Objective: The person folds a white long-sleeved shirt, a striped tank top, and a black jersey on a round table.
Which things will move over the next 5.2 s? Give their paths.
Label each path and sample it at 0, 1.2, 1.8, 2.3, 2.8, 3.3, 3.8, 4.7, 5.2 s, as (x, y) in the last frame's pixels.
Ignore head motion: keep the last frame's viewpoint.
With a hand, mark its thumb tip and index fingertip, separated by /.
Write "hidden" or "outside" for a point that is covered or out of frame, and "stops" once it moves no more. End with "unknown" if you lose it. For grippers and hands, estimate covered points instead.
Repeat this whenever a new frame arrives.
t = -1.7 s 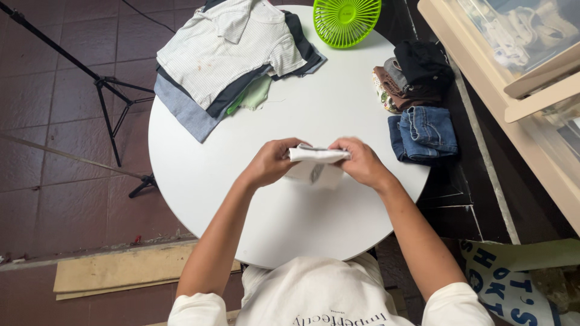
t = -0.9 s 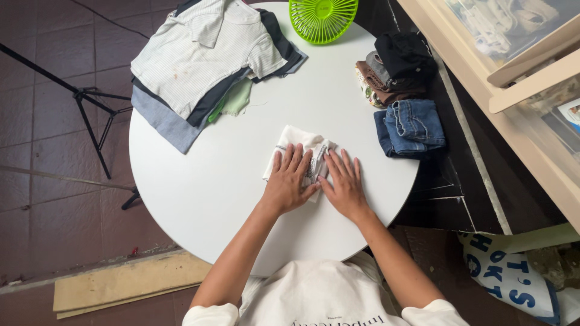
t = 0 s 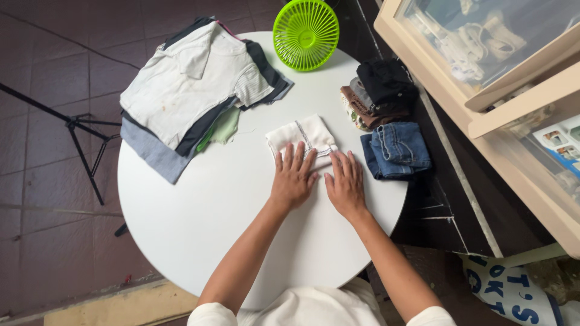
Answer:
folded white shirt with dark piping: (302, 143) (304, 94) stops
white striped top: (190, 83) (188, 86) (191, 124) (251, 174) (261, 187) (266, 212) (265, 211) (258, 204) (262, 220)
left hand: (317, 174)/(312, 148) (250, 112)/(250, 102) (266, 127)/(272, 116) (261, 165)/(254, 148) (257, 189)/(246, 164) (260, 213)/(253, 186) (261, 219)/(254, 192) (255, 212)/(239, 188) (245, 209)/(238, 210)
right hand: (325, 175)/(332, 153) (325, 176)/(336, 153) (332, 175)/(340, 156) (310, 161)/(312, 148) (306, 193)/(315, 169) (305, 189)/(309, 168) (297, 185)/(297, 165) (290, 176)/(293, 149) (297, 192)/(298, 167)

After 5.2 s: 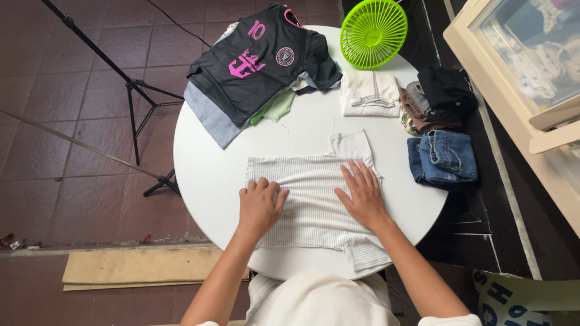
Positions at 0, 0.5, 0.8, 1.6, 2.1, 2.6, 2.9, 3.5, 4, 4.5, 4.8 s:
white striped top: (313, 201) (317, 203) (318, 172) (313, 184) (311, 176) (313, 177) (317, 191) (318, 195) (313, 187) (310, 177) (310, 177)
left hand: (284, 194)/(276, 193) (276, 167)/(269, 160) (267, 127)/(259, 123) (274, 196)/(274, 192) (298, 173)/(289, 148) (299, 175)/(290, 150) (313, 148)/(303, 140) (343, 133)/(346, 119) (296, 155)/(290, 137) (291, 153)/(287, 132) (291, 152)/(286, 131)
right hand: (337, 189)/(343, 165) (355, 154)/(362, 149) (375, 105)/(379, 103) (364, 201)/(362, 195) (330, 177)/(334, 151) (328, 182)/(334, 154) (327, 201)/(333, 170) (323, 200)/(331, 171) (334, 167)/(336, 154) (331, 151)/(336, 128) (330, 149)/(335, 127)

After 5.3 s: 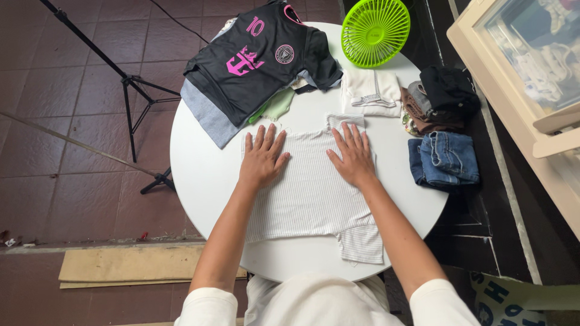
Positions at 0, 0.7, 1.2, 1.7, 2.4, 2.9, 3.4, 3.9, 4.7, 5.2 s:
white striped top: (308, 186) (308, 186) (305, 186) (303, 179) (306, 177) (305, 176) (306, 177) (304, 175) (302, 170) (306, 174)
left hand: (288, 154)/(283, 131) (276, 193)/(279, 184) (265, 238)/(266, 233) (266, 208)/(262, 201) (260, 200)/(252, 194) (266, 206)/(268, 196) (309, 228)/(308, 200) (282, 210)/(286, 194) (287, 214)/(286, 189) (279, 205)/(277, 183)
right hand: (328, 152)/(334, 129) (367, 240)/(376, 237) (383, 230)/(372, 221) (374, 180)/(373, 174) (369, 200)/(376, 199) (359, 196)/(364, 194) (339, 223)/(346, 194) (339, 190)/(336, 182) (321, 201)/(341, 171) (372, 202)/(380, 198)

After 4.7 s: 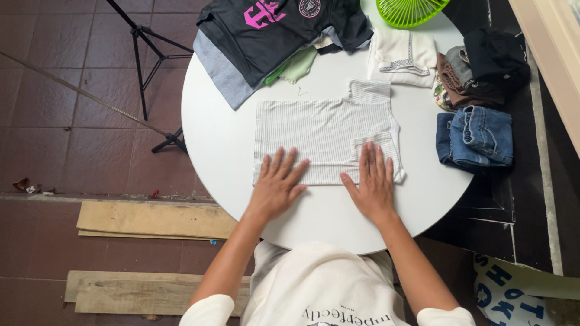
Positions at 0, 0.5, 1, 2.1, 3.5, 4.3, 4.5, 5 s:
white striped top: (326, 141) (329, 145) (330, 148) (326, 159) (327, 174) (327, 175) (328, 173) (328, 166)
left hand: (306, 187)/(306, 161) (298, 177)/(297, 155) (329, 181)/(330, 154) (327, 192)/(328, 164) (278, 162)/(281, 158) (296, 172)/(297, 146) (299, 173)/(298, 146) (362, 154)/(353, 125)
right hand: (342, 176)/(367, 145) (398, 180)/(407, 177) (401, 183)/(408, 185) (345, 187)/(368, 159) (398, 167)/(389, 156) (362, 176)/(371, 153) (357, 174)/(366, 146) (361, 168)/(366, 141)

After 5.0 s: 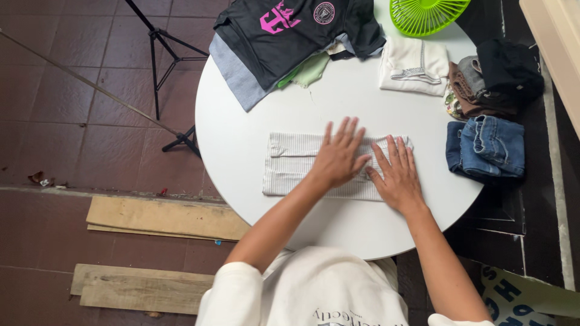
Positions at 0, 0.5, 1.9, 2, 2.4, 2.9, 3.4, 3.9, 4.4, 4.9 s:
white striped top: (335, 167) (339, 165) (345, 156) (344, 156) (345, 158) (345, 156) (344, 155) (344, 156) (350, 152) (363, 158)
left hand: (370, 156)/(362, 127) (307, 148)/(300, 123) (302, 155)/(303, 139) (301, 155)/(298, 143) (294, 149)/(296, 146) (292, 149)/(298, 132) (304, 173)/(299, 138) (278, 156)/(280, 144) (324, 170)/(323, 143) (280, 170)/(299, 158)
right hand: (368, 170)/(374, 143) (365, 169)/(375, 142) (410, 165)/(418, 159) (409, 163)/(417, 160) (419, 164)/(423, 161) (420, 154)/(417, 139) (406, 182)/(409, 171) (398, 173)/(400, 167) (394, 166)/(410, 142) (326, 215)/(323, 197)

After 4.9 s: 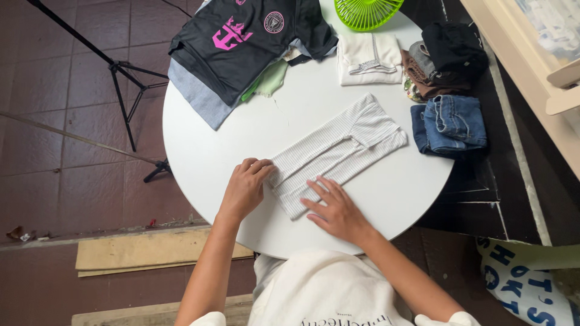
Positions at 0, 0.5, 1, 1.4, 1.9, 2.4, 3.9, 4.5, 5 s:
left hand: (257, 182)/(273, 167) (257, 178)/(262, 171) (304, 150)/(307, 139) (309, 145)/(311, 133) (306, 172)/(314, 151) (293, 186)/(300, 166) (317, 131)/(310, 123) (312, 132)/(304, 124) (311, 136)/(314, 125)
right hand: (310, 219)/(303, 201) (302, 212)/(300, 205) (336, 186)/(337, 178) (340, 188)/(347, 177) (305, 213)/(311, 184) (338, 195)/(329, 185) (369, 142)/(376, 141) (363, 151)/(371, 150) (365, 144)/(370, 125)

